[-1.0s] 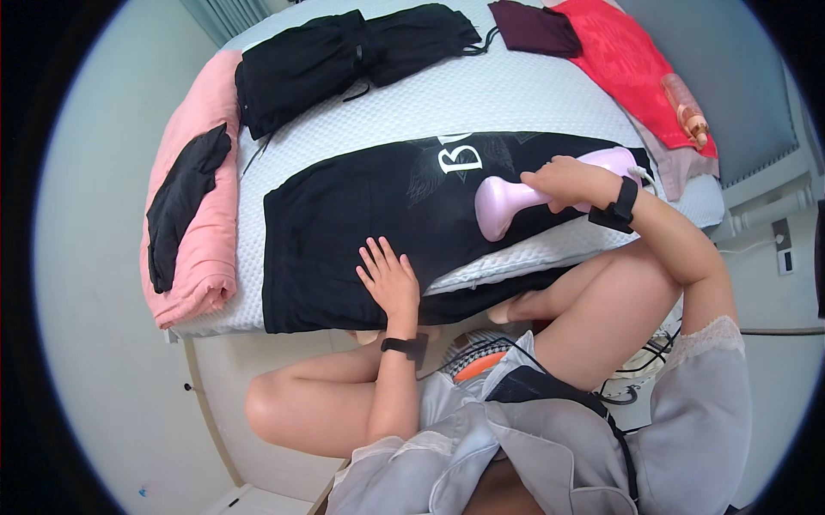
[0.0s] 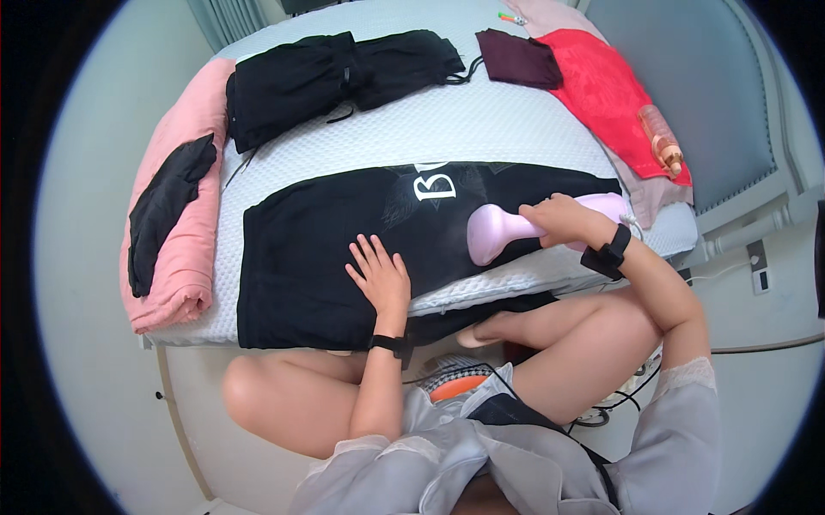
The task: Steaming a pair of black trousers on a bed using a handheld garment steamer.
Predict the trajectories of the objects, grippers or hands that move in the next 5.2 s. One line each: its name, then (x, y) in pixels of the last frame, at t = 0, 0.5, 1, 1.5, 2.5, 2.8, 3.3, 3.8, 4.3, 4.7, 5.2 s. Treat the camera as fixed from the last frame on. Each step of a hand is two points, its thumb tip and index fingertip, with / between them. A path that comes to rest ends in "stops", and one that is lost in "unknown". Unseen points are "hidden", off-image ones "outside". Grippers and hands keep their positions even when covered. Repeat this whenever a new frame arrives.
pink handheld garment steamer: (541, 223) (528, 226) (527, 221) (557, 219) (549, 212) (535, 212) (554, 204) (554, 204) (509, 198) (552, 192) (514, 190)
left hand: (393, 257)/(371, 237) (398, 262)/(379, 242) (388, 266)/(371, 244) (388, 266)/(371, 244) (402, 263)/(388, 240) stops
right hand: (546, 241)/(534, 221) (537, 244)/(520, 226) (536, 234)/(522, 219) (566, 233)/(549, 218) (554, 224)/(543, 210) (541, 225)/(526, 212) (558, 217)/(544, 202) (559, 219)/(544, 203) (517, 213)/(504, 198) (554, 208)/(540, 191) (518, 204)/(502, 187)

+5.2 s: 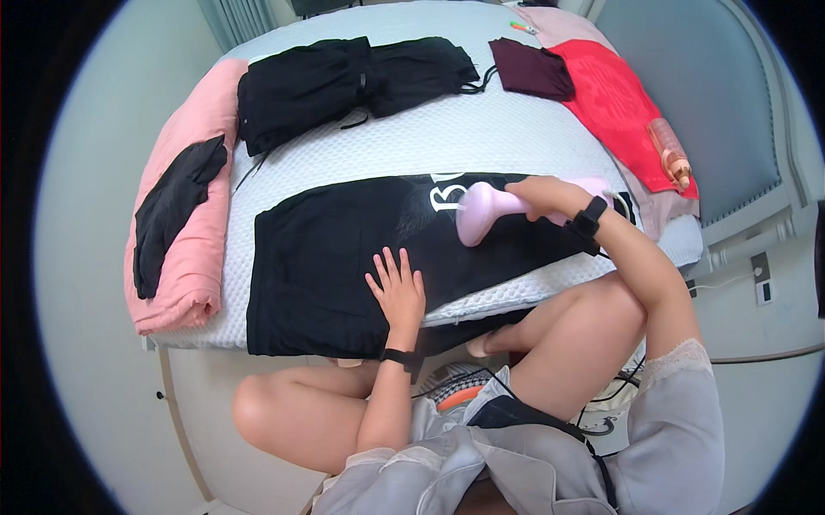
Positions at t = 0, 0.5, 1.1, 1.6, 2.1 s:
pink handheld garment steamer: (528, 202) (557, 194) (548, 199) (510, 191) (560, 190)
right hand: (533, 216)/(517, 200) (562, 209)/(546, 191) (549, 215)/(533, 195) (513, 208)/(496, 188) (558, 207)/(543, 187)

